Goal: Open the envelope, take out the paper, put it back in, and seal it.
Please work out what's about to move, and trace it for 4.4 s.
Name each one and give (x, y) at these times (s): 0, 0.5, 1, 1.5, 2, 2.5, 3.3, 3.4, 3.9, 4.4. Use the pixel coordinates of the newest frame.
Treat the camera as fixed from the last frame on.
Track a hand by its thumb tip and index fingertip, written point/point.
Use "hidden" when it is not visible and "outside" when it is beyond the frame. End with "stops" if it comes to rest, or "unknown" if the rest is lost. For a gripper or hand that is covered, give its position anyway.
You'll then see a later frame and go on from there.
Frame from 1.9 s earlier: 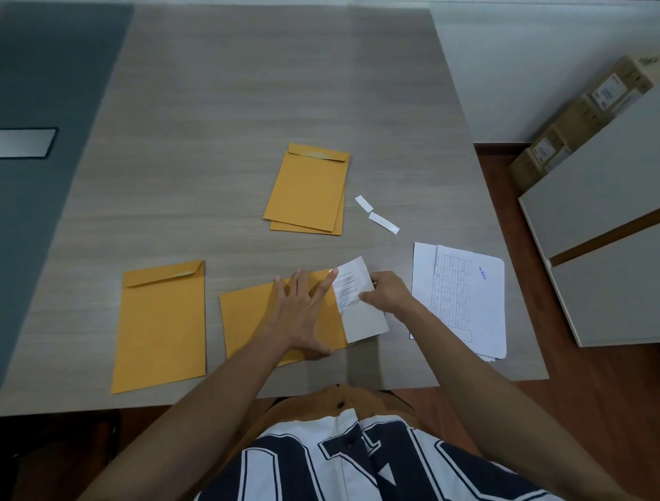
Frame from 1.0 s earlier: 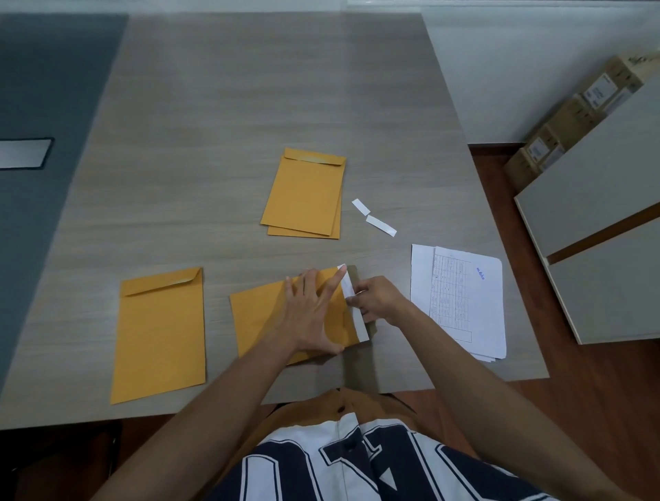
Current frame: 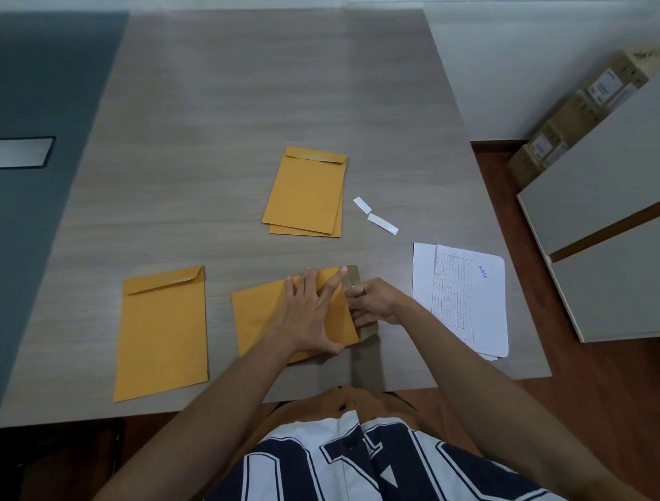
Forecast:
white adhesive backing strip: hidden (351, 298) (353, 301) (352, 301) (350, 297) (352, 300) (352, 299) (352, 299) (352, 296) (360, 285)
left hand: (345, 347)/(341, 266) (340, 318)/(329, 281) (341, 317)/(334, 269) (341, 319)/(334, 269) (341, 318)/(335, 269) (341, 318)/(335, 270) (341, 318)/(335, 268) (341, 318)/(335, 268) (340, 319)/(336, 269) (342, 313)/(330, 264)
right hand: (347, 304)/(340, 302) (353, 299)/(354, 290) (350, 293)/(348, 281) (344, 294)/(347, 282) (344, 292)/(348, 283) (345, 291)/(342, 281) (344, 293)/(341, 279) (344, 293)/(342, 280) (341, 295)/(343, 284) (353, 277)/(359, 277)

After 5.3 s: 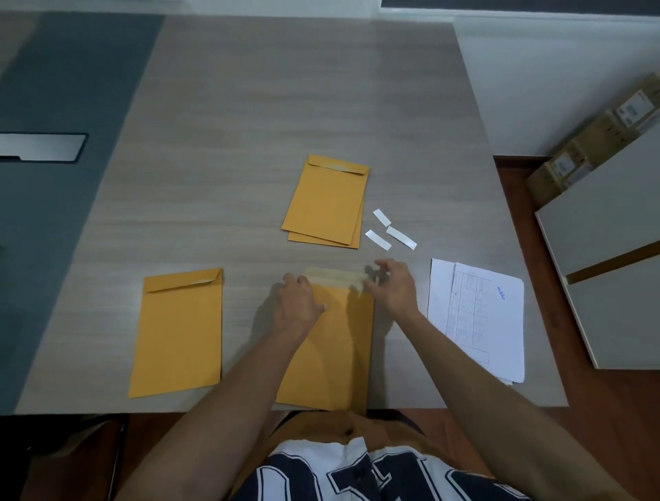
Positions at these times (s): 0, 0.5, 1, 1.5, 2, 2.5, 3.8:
left hand: (326, 302)/(300, 283) (315, 310)/(310, 281) (290, 314)/(311, 288) (292, 315)/(302, 293) (333, 327)/(332, 295) (313, 323)/(309, 290) (314, 319)/(305, 286)
right hand: (363, 281)/(375, 264) (354, 313)/(362, 291) (345, 326)/(335, 289) (380, 330)/(365, 296) (380, 332)/(368, 296) (350, 321)/(352, 287) (357, 316)/(363, 288)

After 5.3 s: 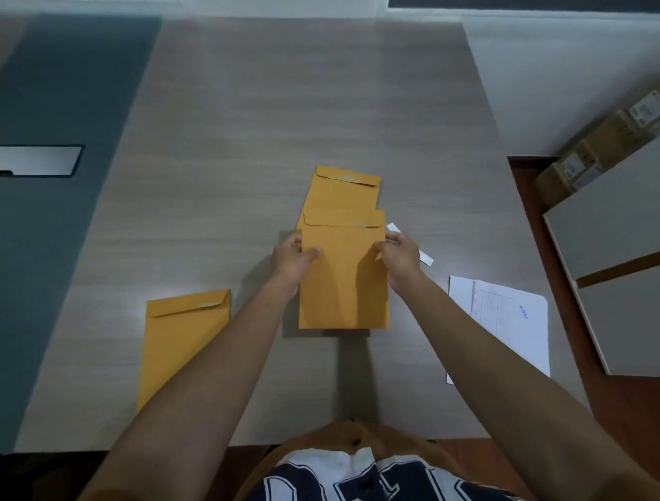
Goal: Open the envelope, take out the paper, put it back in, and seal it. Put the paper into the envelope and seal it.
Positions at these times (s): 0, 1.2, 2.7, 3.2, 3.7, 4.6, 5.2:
yellow envelope: (343, 270) (334, 221) stops
yellow envelope: (181, 341) (181, 341) (313, 352) (318, 354) (320, 358) (327, 356) (327, 356)
white sheets with table and blue writing: (501, 323) (501, 323) (501, 323) (501, 323) (501, 323) (485, 337) (484, 338)
left hand: (320, 247)/(313, 243) (262, 271)/(250, 259) (332, 367)/(312, 321) (348, 367)/(337, 304) (366, 337)/(353, 300) (481, 325)/(472, 324) (492, 331)/(482, 332)
right hand: (378, 243)/(374, 238) (287, 263)/(297, 250) (381, 324)/(383, 315) (378, 325)/(377, 319) (394, 306)/(396, 304) (518, 336)/(545, 335) (514, 342)/(544, 336)

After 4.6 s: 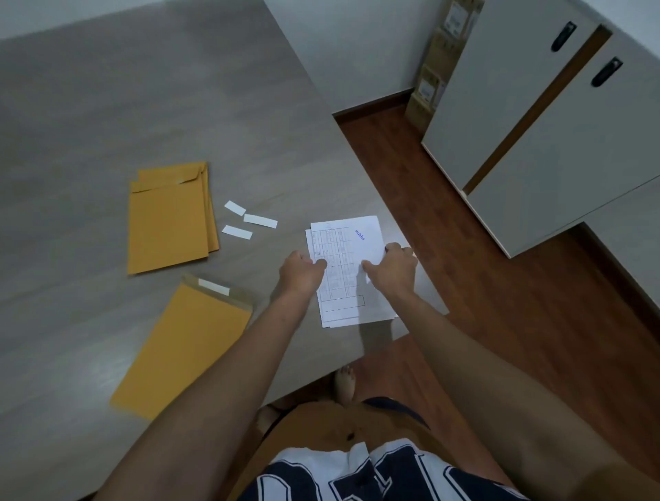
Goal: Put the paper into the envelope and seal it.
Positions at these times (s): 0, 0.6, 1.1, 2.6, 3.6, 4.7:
white sheets with table and blue writing: (350, 271) (352, 272) (352, 274) (335, 281) (173, 260) (111, 292)
left hand: (322, 263)/(311, 265) (333, 264)/(330, 268) (335, 270)/(334, 268) (329, 267)/(318, 262) (160, 272)/(147, 257) (118, 307)/(109, 301)
right hand: (363, 259)/(389, 248) (363, 266)/(388, 249) (363, 268)/(385, 251) (341, 273)/(365, 261) (187, 266)/(199, 243) (151, 307)/(166, 292)

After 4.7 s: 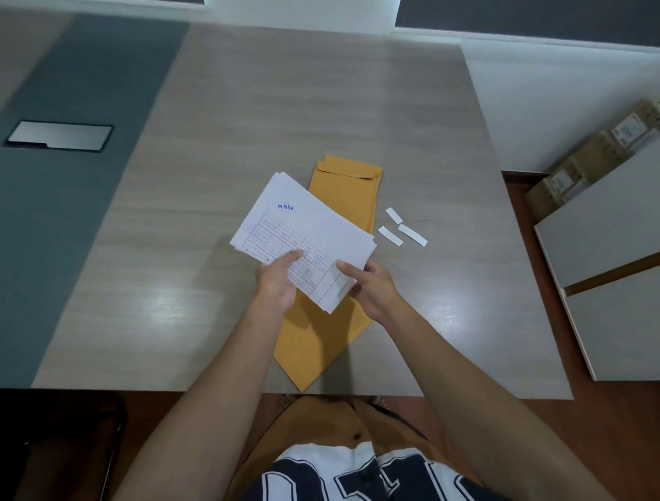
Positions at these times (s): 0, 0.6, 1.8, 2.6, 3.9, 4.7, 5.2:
yellow envelope: (318, 330) (318, 330) (318, 330) (323, 318) (315, 315) (325, 310) (328, 305)
white sheets with table and blue writing: (302, 241) (322, 259) (357, 262) (416, 256) (399, 273) (389, 286) (385, 292)
left hand: (308, 255)/(298, 247) (280, 283)/(281, 262) (309, 281)/(301, 266) (353, 319)/(347, 270) (350, 329)/(356, 275) (371, 339)/(370, 261) (373, 336)/(373, 255)
right hand: (335, 266)/(339, 260) (353, 264)/(357, 256) (372, 272)/(386, 269) (435, 263)/(448, 265) (408, 278)/(406, 266) (382, 281)/(382, 276) (376, 281)/(374, 286)

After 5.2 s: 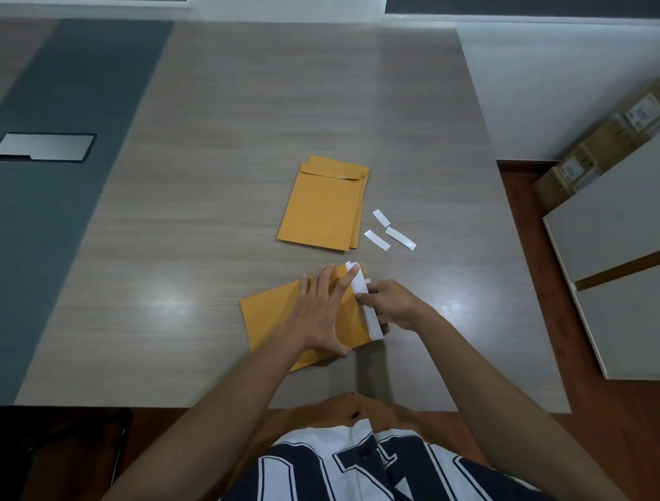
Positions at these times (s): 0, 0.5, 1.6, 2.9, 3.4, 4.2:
yellow envelope: (306, 317) (304, 321) (294, 323) (295, 323) (324, 332) (340, 357)
white adhesive backing strip: hidden hidden (353, 297) (355, 295) (412, 241) (413, 242)
left hand: (353, 350)/(352, 264) (350, 354)/(354, 269) (343, 320)/(334, 269) (344, 320)/(335, 269) (341, 301)/(317, 264) (326, 328)/(317, 282)
right hand: (357, 291)/(356, 296) (355, 300)/(352, 305) (351, 296)/(344, 277) (355, 281)/(352, 281) (410, 251)/(425, 250) (354, 322)/(356, 282)

